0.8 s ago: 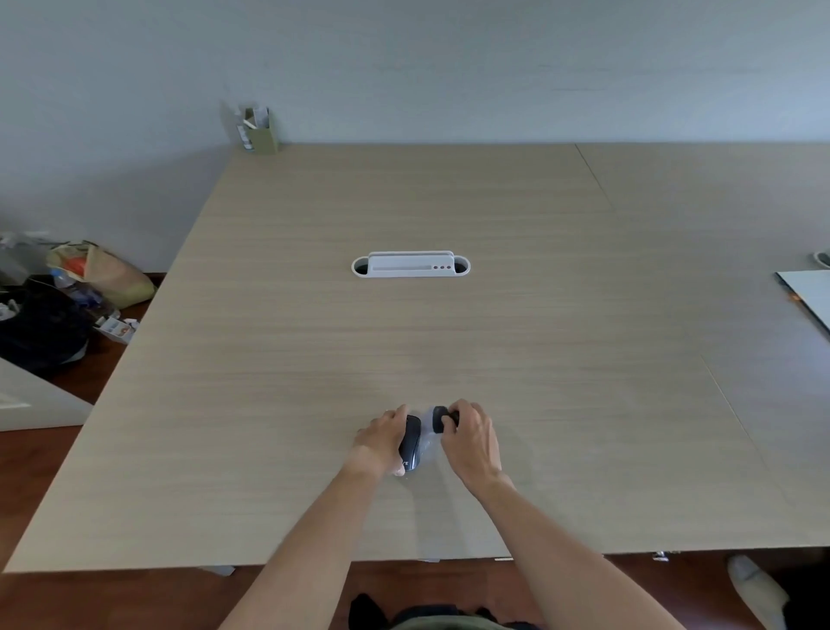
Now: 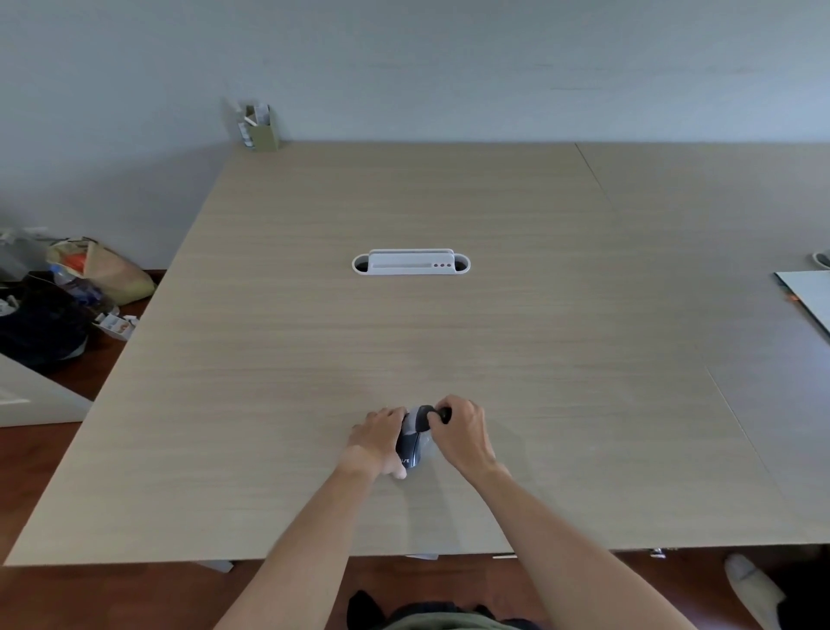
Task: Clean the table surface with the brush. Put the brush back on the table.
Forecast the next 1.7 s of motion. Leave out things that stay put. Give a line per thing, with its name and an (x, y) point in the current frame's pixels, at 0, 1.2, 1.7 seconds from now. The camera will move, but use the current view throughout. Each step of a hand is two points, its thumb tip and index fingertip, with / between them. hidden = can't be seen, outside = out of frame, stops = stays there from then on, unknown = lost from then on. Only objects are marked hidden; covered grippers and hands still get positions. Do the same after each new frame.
small black brush with pale bristles: (425, 418) (463, 429) (449, 429)
right hand: (440, 419)/(438, 425) (475, 456)/(479, 458) (453, 456)/(466, 459)

